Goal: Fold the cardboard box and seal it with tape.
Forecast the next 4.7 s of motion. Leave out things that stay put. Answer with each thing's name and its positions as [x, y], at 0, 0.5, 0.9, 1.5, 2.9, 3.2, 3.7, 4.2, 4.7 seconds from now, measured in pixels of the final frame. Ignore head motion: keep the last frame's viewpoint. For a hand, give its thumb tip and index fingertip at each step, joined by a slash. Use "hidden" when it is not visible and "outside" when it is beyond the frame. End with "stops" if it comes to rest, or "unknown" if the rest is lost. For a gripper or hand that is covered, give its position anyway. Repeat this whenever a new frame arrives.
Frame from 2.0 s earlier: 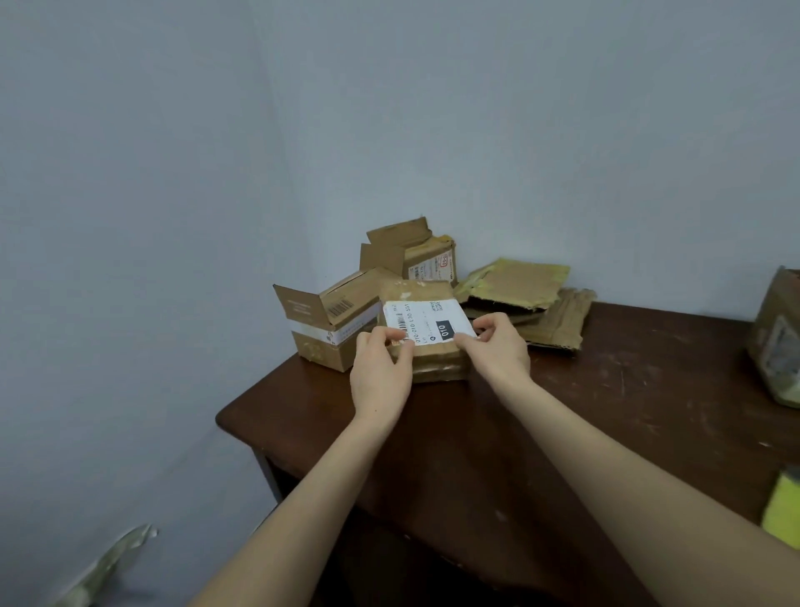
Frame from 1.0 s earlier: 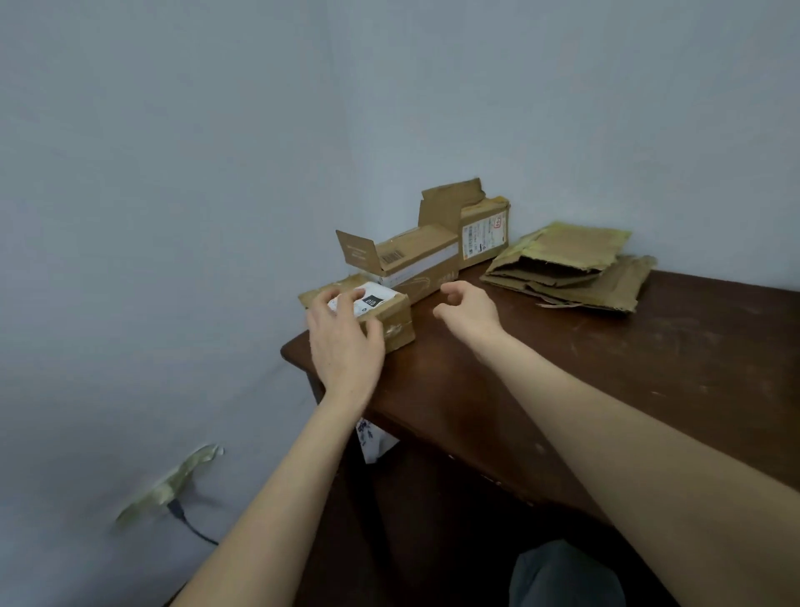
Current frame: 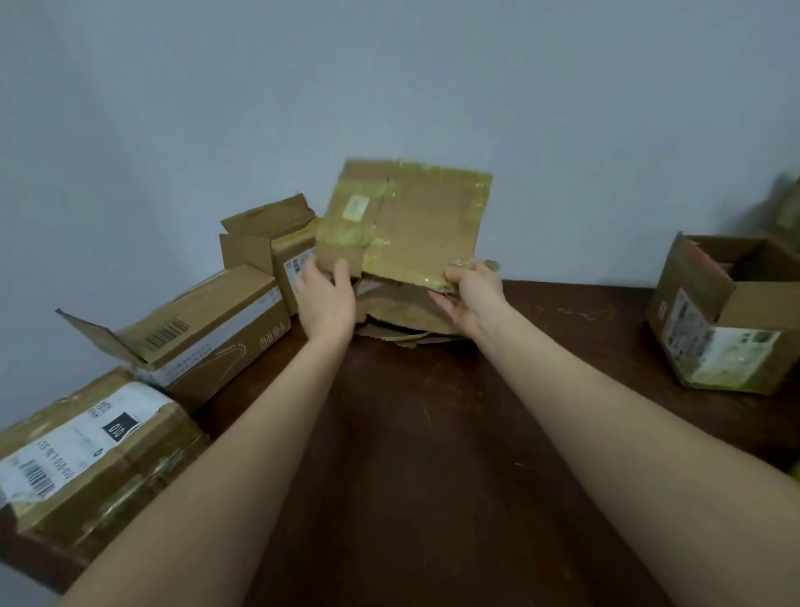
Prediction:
small cardboard box with yellow tape: [408, 225] [481, 323] [519, 474] [516, 513] [450, 510] [466, 521] [570, 588] outside outside
yellow tape roll: outside outside outside outside outside outside outside outside [766, 454]
left hand: [337, 257]/[314, 252] [438, 329]/[342, 260] [494, 494]/[403, 343] [468, 409]/[418, 348] [428, 357]/[423, 334] [439, 374]/[424, 340] [521, 407]/[520, 354] [524, 417]/[531, 365] [534, 402]/[532, 379]
right hand: [443, 278]/[450, 258] [522, 402]/[535, 339] [536, 487]/[592, 367] [566, 500]/[571, 376] [454, 440]/[465, 369] [469, 455]/[469, 382] [530, 446]/[526, 364] [547, 459]/[533, 366] outside

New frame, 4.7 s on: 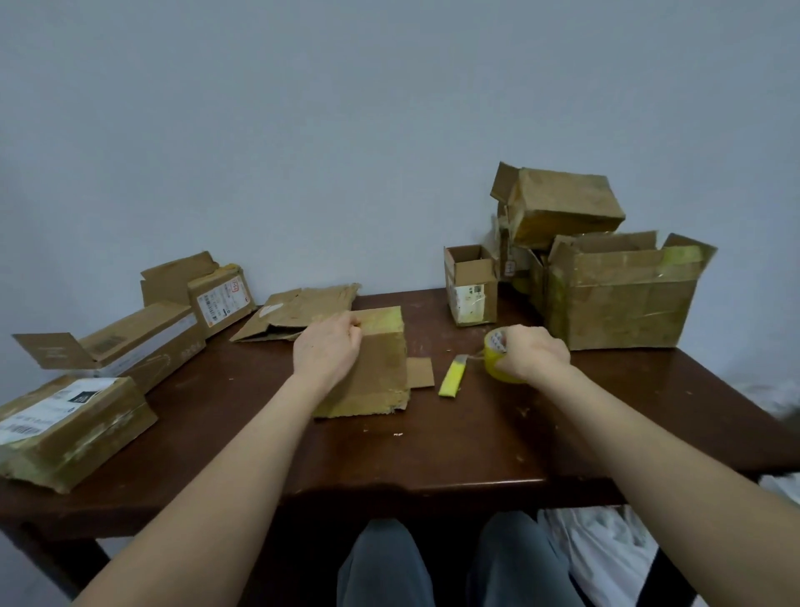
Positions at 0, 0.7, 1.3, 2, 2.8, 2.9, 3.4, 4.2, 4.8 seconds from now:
small cardboard box with yellow tape: [370, 363] [347, 349] [350, 348] [350, 348] [366, 363] [367, 362] [378, 359] [348, 363] [351, 356]
yellow tape roll: [504, 355] [369, 291] [353, 293] [360, 299] [357, 303] [356, 301] [365, 301] [364, 298] [425, 311]
left hand: [351, 319]/[357, 317] [299, 308]/[305, 291] [311, 284]/[316, 301] [298, 319]/[299, 338] [346, 327]/[331, 311] [350, 333]/[318, 308] [366, 339]/[355, 319] [367, 347]/[344, 312] [361, 349]/[357, 308]
right hand: [498, 357]/[507, 347] [361, 252]/[378, 266] [351, 295]/[362, 269] [336, 284]/[356, 266] [329, 292]/[350, 270] [331, 291]/[348, 270] [363, 287]/[365, 267] [370, 290]/[376, 300] [412, 291]/[412, 277]

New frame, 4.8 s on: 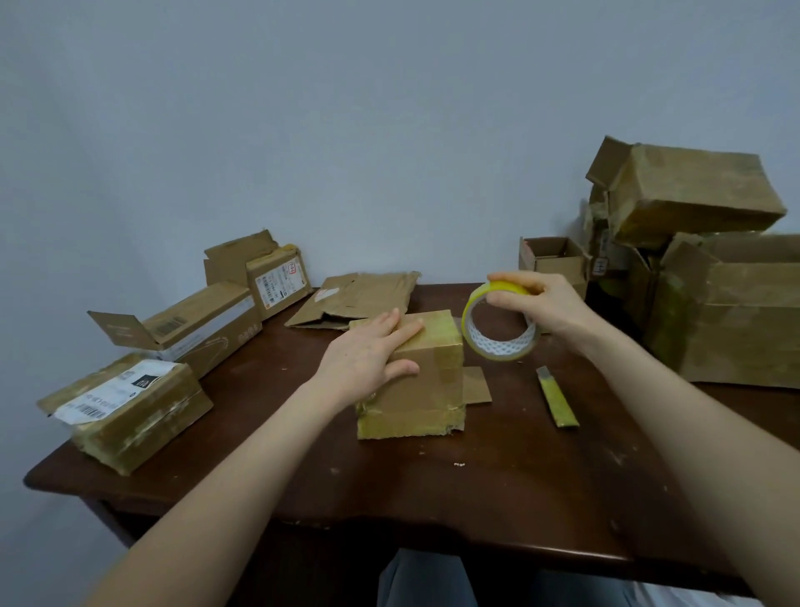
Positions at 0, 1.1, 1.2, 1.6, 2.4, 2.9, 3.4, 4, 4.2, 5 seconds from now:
small cardboard box with yellow tape: [412, 378] [379, 366] [380, 367] [382, 369] [386, 369] [386, 366] [383, 368] [388, 363] stops
yellow tape roll: [500, 322] [478, 346] [489, 350] [503, 375] [506, 373] [507, 369] [497, 368] [497, 368] [493, 371] [508, 376]
yellow utility knife: [556, 397] [556, 397] [556, 397] [556, 397] [556, 397] [556, 397] [553, 387] [445, 297] [443, 312] [446, 331]
left hand: [421, 359]/[419, 310] [450, 349]/[443, 303] [451, 354]/[441, 304] [443, 356]/[438, 307] [436, 357]/[439, 309] [438, 358]/[447, 311] [437, 341]/[443, 307] [440, 287]/[438, 301] [435, 314]/[434, 327] [435, 333]/[428, 346]
right hand: [486, 297]/[486, 279] [479, 337]/[481, 309] [486, 338]/[487, 310] [493, 366]/[496, 327] [508, 370]/[518, 337] [534, 346]/[543, 327] [547, 395]/[564, 397] [479, 317]/[501, 318] [462, 335]/[476, 336] [478, 338]/[481, 343]

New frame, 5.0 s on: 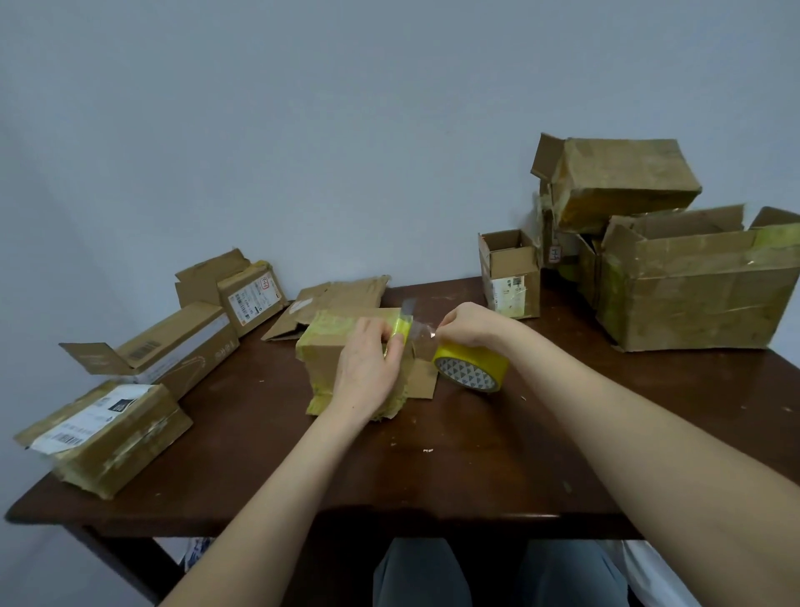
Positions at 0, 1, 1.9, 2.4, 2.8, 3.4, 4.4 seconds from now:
small cardboard box with yellow tape: [350, 360] [352, 359] [354, 356] [357, 354] [363, 358] [364, 356] [348, 337]
yellow tape roll: [470, 363] [456, 350] [455, 351] [453, 351] [456, 346] [458, 345] [499, 339]
yellow utility knife: [402, 325] [413, 329] [415, 333] [423, 332] [407, 315] [421, 326] [409, 349]
left hand: [395, 329]/[390, 342] [411, 327]/[402, 340] [413, 333]/[403, 331] [421, 335]/[412, 331] [410, 319]/[397, 330] [414, 328]/[415, 310] [400, 353]/[406, 332]
right hand: [438, 331]/[444, 335] [449, 314]/[447, 319] [453, 319]/[451, 323] [449, 320]/[451, 325] [457, 316]/[454, 323] [456, 315]/[454, 319] [493, 296]/[493, 303]

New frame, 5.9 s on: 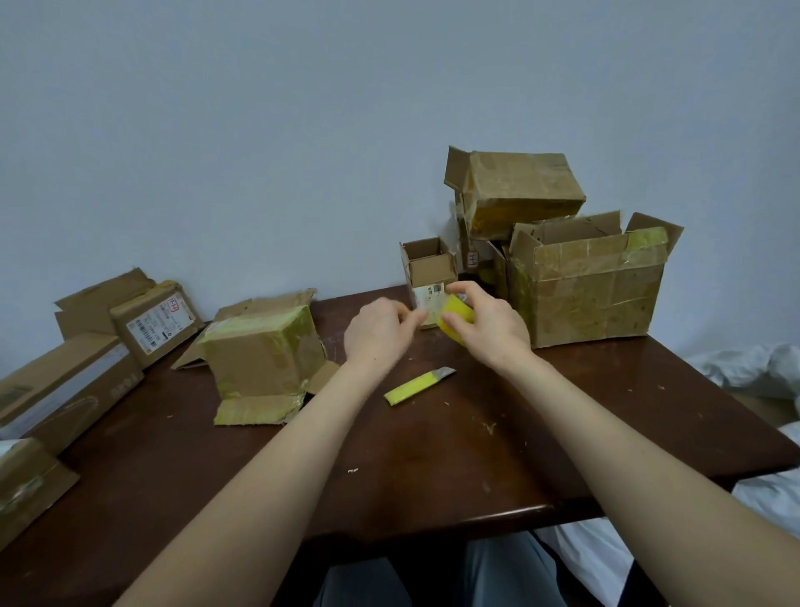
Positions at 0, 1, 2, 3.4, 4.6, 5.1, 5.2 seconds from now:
small cardboard box with yellow tape: [265, 360] [257, 367] [109, 354] [122, 387] [111, 385] stops
creased brown cardboard box: [250, 310] [250, 310] [250, 310] [265, 316] [305, 332] [290, 358] [290, 357]
yellow tape roll: [458, 319] [493, 358] stops
left hand: [425, 307]/[412, 318] [233, 325]/[226, 320] [67, 384]/[64, 369] [190, 352]/[184, 335] [269, 354]/[210, 315] [264, 348]/[215, 300] [257, 350]/[231, 315]
right hand: [444, 310]/[447, 282] [265, 333]/[292, 310] [178, 362]/[178, 345] [307, 320]/[310, 321] [336, 335]/[354, 302] [320, 347]/[339, 283] [320, 347]/[331, 292]

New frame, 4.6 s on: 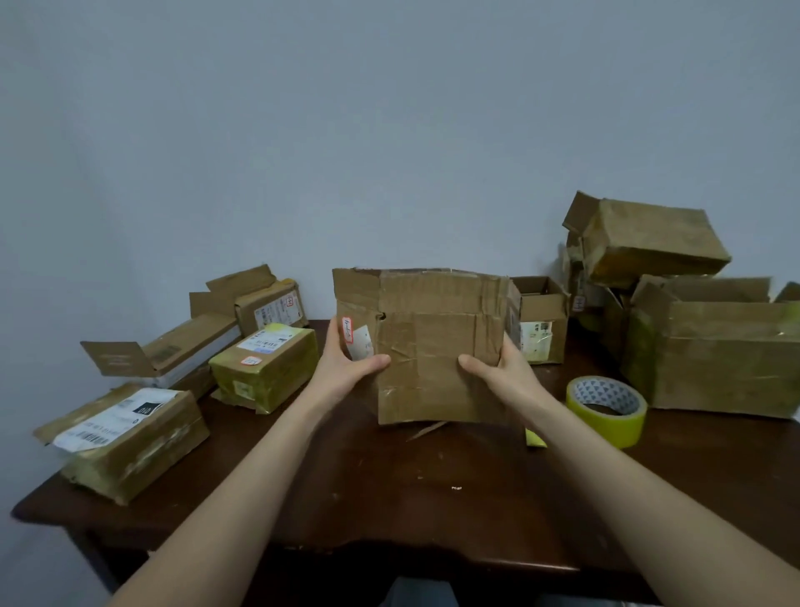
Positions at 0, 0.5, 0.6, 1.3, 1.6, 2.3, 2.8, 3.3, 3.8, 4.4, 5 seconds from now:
creased brown cardboard box: [425, 345] [415, 365] [414, 364] [415, 366] [416, 366] [415, 374] [409, 377] [413, 382] [403, 386] [407, 377] [393, 333]
left hand: [392, 359]/[342, 315] [398, 354]/[359, 303] [394, 354]/[364, 319] [392, 335]/[370, 321] [394, 326]/[356, 291] [386, 320]/[395, 308] [407, 332]/[407, 310] [425, 370]/[415, 306] [409, 374]/[407, 307] [417, 365]/[424, 299] [384, 328]/[378, 258]
right hand: [457, 354]/[474, 326] [444, 362]/[467, 306] [443, 362]/[456, 313] [430, 357]/[435, 324] [444, 344]/[450, 311] [442, 315]/[429, 315] [409, 350]/[406, 315] [407, 352]/[406, 324] [397, 354]/[396, 326] [420, 333]/[415, 305] [467, 317]/[463, 334]

